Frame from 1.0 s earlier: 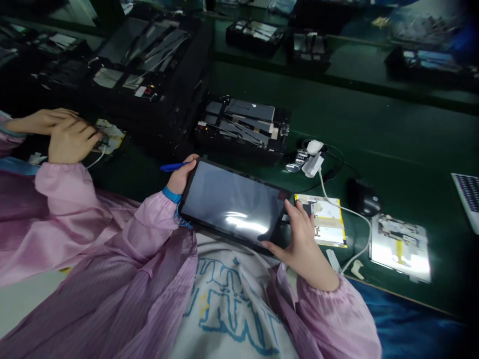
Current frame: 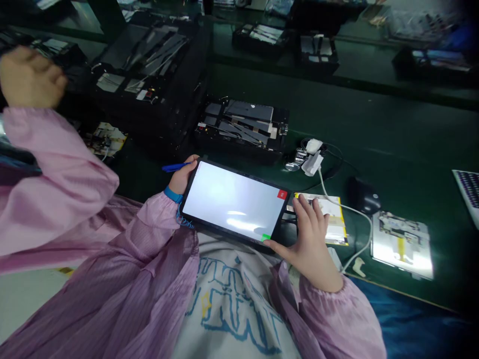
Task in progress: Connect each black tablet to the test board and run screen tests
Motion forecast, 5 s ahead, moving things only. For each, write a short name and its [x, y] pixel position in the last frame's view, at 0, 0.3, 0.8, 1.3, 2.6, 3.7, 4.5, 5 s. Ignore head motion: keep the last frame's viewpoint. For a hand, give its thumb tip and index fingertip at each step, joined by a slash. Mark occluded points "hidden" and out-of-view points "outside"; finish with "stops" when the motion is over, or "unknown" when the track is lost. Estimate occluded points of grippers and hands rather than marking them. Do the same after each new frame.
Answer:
blue pen: [175, 168] [177, 167] [176, 167] [176, 164] [182, 160] [184, 164] [180, 164] [176, 165]
white USB cable: [368, 218] [368, 218] [368, 218] [374, 215] [405, 231] [387, 230] [373, 228] [366, 225]
right hand: [263, 237]/[293, 198] [246, 237]/[242, 219] [244, 238]/[232, 223] [321, 205]/[314, 197] [305, 222]/[294, 223] [303, 221]/[292, 220] [298, 225]/[290, 221] [291, 233]/[284, 222]

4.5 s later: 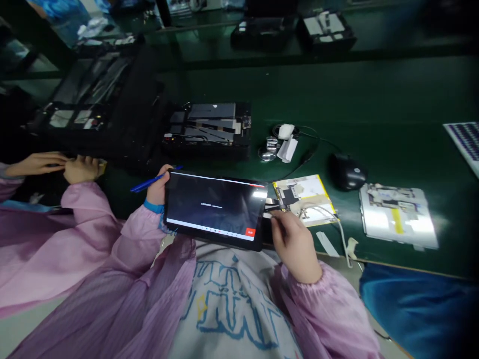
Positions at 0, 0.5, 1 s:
right hand: [271, 220]/[266, 216] [266, 229]/[260, 218] [266, 229]/[260, 222]

